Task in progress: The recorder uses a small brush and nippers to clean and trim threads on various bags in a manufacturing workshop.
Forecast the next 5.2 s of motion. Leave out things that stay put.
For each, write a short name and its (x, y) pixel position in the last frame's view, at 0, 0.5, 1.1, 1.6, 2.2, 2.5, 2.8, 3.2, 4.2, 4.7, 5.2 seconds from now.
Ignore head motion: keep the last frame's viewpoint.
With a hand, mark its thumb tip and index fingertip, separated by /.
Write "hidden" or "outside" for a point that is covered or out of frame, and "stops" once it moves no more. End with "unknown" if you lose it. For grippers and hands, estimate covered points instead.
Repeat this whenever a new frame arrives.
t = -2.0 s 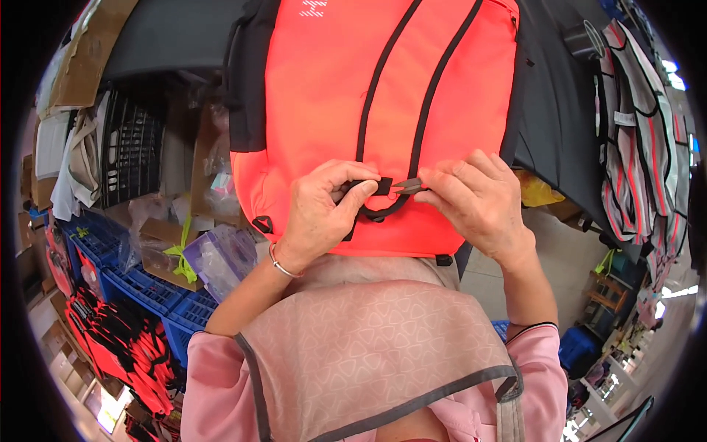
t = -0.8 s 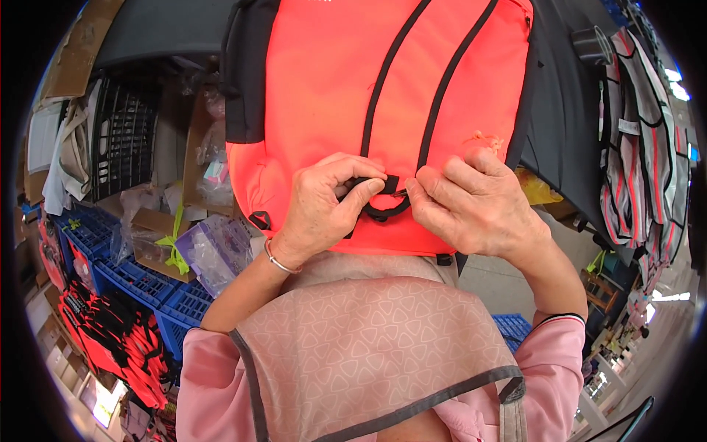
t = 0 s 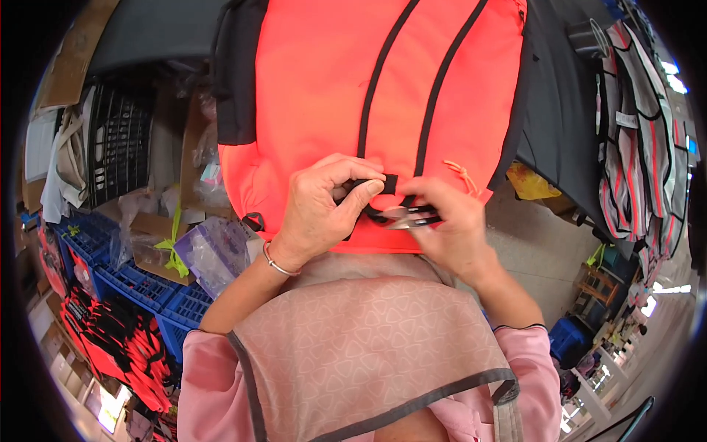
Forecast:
neon orange backpack with black trim: (371, 114) (370, 111) (366, 117) (367, 120) (368, 119) (368, 122) (368, 121) (367, 123) (393, 76) (398, 69) (387, 72)
thread nippers with orange cord: (415, 217) (426, 185) (407, 192) (407, 189) (406, 186) (407, 186) (407, 187) (408, 187) (516, 128) (524, 122) outside
left hand: (375, 185)/(377, 177) (374, 180)/(375, 174) (385, 178)/(381, 175) (383, 179)/(386, 175) (387, 178)/(385, 174) (385, 182)/(387, 177) (384, 183)/(385, 178) (381, 183)/(384, 179) (396, 151)/(417, 102) (429, 134)/(439, 94) (377, 8)/outside
right hand: (401, 220)/(408, 190) (439, 194)/(444, 175) (438, 206)/(420, 188) (432, 213)/(431, 204) (441, 197)/(426, 182) (440, 205)/(422, 190) (436, 202)/(420, 190) (444, 193)/(440, 181) (501, 119)/(507, 118) (517, 121)/(529, 113) outside

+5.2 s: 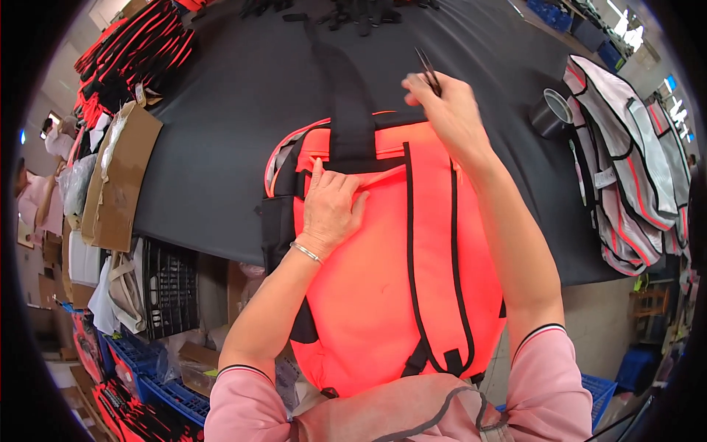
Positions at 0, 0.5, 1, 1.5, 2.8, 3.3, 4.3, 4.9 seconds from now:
neon orange backpack with black trim: (384, 252) (385, 246) (401, 252) (433, 276) (392, 267) (389, 280) (385, 293) (386, 297)
thread nippers with orange cord: (430, 75) (389, 78) (396, 190) (445, 218) (451, 291) (492, 267) (427, 295) (419, 303)
left hand: (364, 194)/(361, 181) (352, 172)/(350, 174) (255, 20)/(262, 29) (416, 279)/(411, 239) (418, 300)/(423, 287) (372, 357)/(371, 337) (365, 352)/(371, 333) (388, 374)/(389, 357)
right hand: (414, 83)/(412, 92) (370, 86)/(374, 96) (372, 183)/(373, 171) (421, 223)/(431, 228) (443, 295)/(449, 290) (473, 270)/(482, 249) (404, 307)/(424, 284) (400, 314)/(418, 291)

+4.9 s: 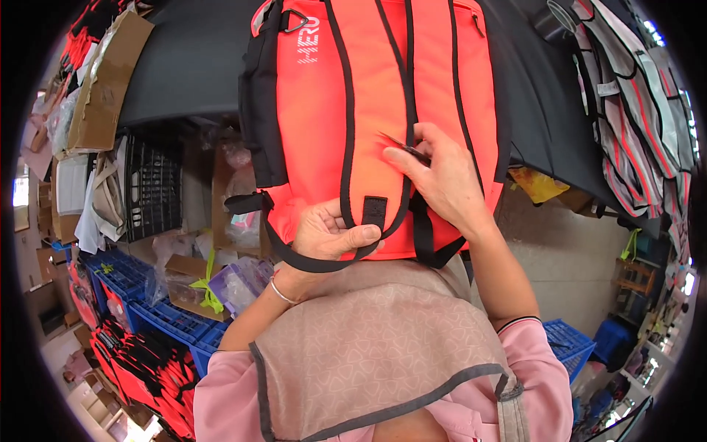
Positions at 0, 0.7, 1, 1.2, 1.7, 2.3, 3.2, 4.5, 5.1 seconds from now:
thread nippers with orange cord: (412, 151) (405, 194) (404, 196) (403, 197) (432, 183) (411, 196) (421, 199) (440, 129) (436, 146)
left hand: (375, 229)/(377, 209) (381, 227)/(385, 208) (380, 226)/(384, 207) (381, 226)/(384, 208) (378, 223)/(383, 206) (384, 221)/(386, 200) (384, 225)/(388, 201) (382, 127)/(365, 143) (408, 116)/(411, 139)
right hand: (391, 158)/(412, 142) (409, 207)/(419, 184) (409, 207)/(418, 183) (409, 206)/(418, 185) (423, 196)/(433, 180) (408, 207)/(424, 190) (401, 219)/(402, 178) (419, 129)/(423, 128) (433, 158)/(451, 148)

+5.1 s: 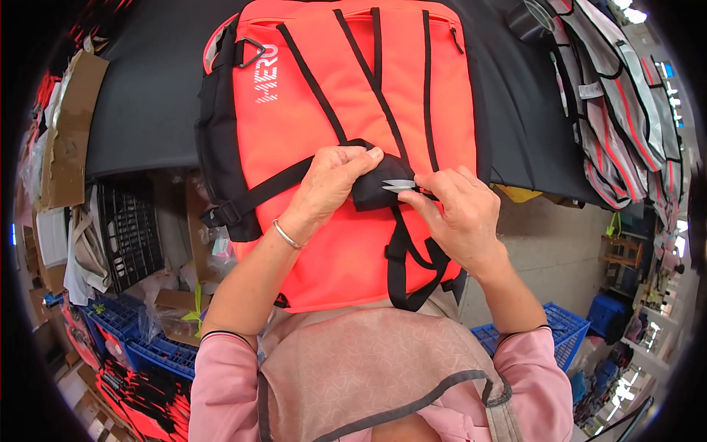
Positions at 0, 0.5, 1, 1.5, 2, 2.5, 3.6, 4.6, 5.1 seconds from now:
neon orange backpack with black trim: (348, 149) (345, 144) (344, 136) (344, 136) (344, 136) (344, 136) (337, 132) (337, 126) (337, 126)
thread nippers with orange cord: (410, 186) (448, 161) (527, 111) stops
white and green toothbrush: (560, 88) (560, 88) (560, 88) (558, 72) (554, 78) (557, 32) (549, 29) (535, 9) (433, 34)
left hand: (378, 150)/(383, 173) (348, 185)/(326, 199) (225, 289)/(229, 277) (374, 56)/(387, 23) unknown
right hand: (408, 196)/(426, 184) (443, 162)/(451, 158) (527, 94)/(533, 91) (550, 81)/(557, 77) (552, 90)/(553, 92) (563, 44)/(561, 40) (556, 43)/(551, 39) (543, 36)/(541, 28) (459, 47)/(456, 40)

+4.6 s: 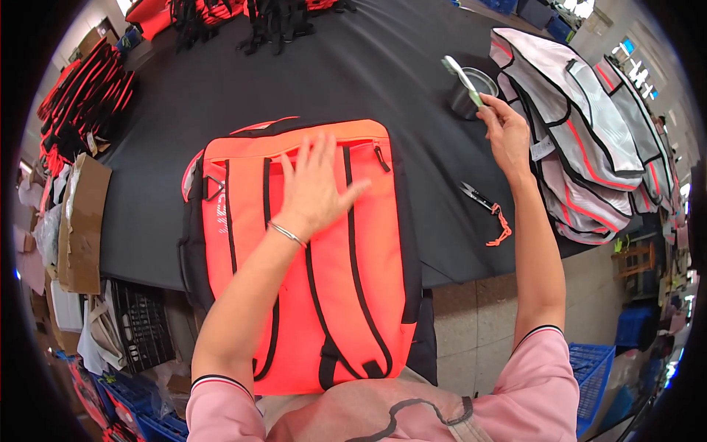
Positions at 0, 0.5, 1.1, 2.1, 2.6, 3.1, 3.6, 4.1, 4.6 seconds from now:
white and green toothbrush: (468, 85) (363, 159) (372, 156) (354, 156) (374, 153) (266, 173) (250, 174) (272, 171) (269, 171)
left hand: (357, 180)/(331, 133) (367, 228)/(340, 180) (368, 229)/(341, 182) (370, 229)/(342, 181) (277, 238)/(263, 204) (280, 238)/(266, 210) stops
right hand: (483, 111)/(481, 101) (396, 161)/(393, 154) (407, 156)/(405, 150) (395, 154)/(397, 150) (413, 150)/(414, 146) (308, 169)/(307, 167) (297, 165)/(300, 165) (322, 162)/(323, 162) (318, 161)/(318, 160)

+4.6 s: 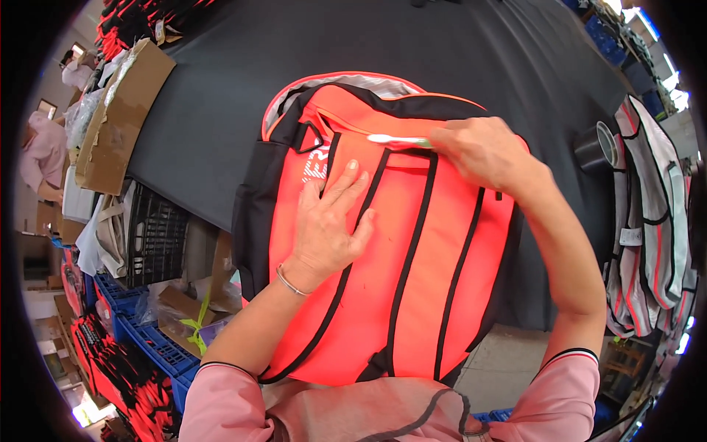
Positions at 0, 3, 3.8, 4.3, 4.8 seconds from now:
neon orange backpack with black trim: (379, 232) (286, 197) (313, 234) (302, 246) (306, 230)
white and green toothbrush: (409, 140) hidden (594, 244) stops
left hand: (367, 214)/(364, 177) (135, 143)/(131, 146) (302, 370)/(297, 318) (303, 349)/(310, 317) (286, 326)/(306, 311)
right hand: (448, 146)/(447, 145) (485, 66)/(487, 60) (311, 374)/(302, 346) (422, 324)/(424, 307) (401, 253)/(422, 231)

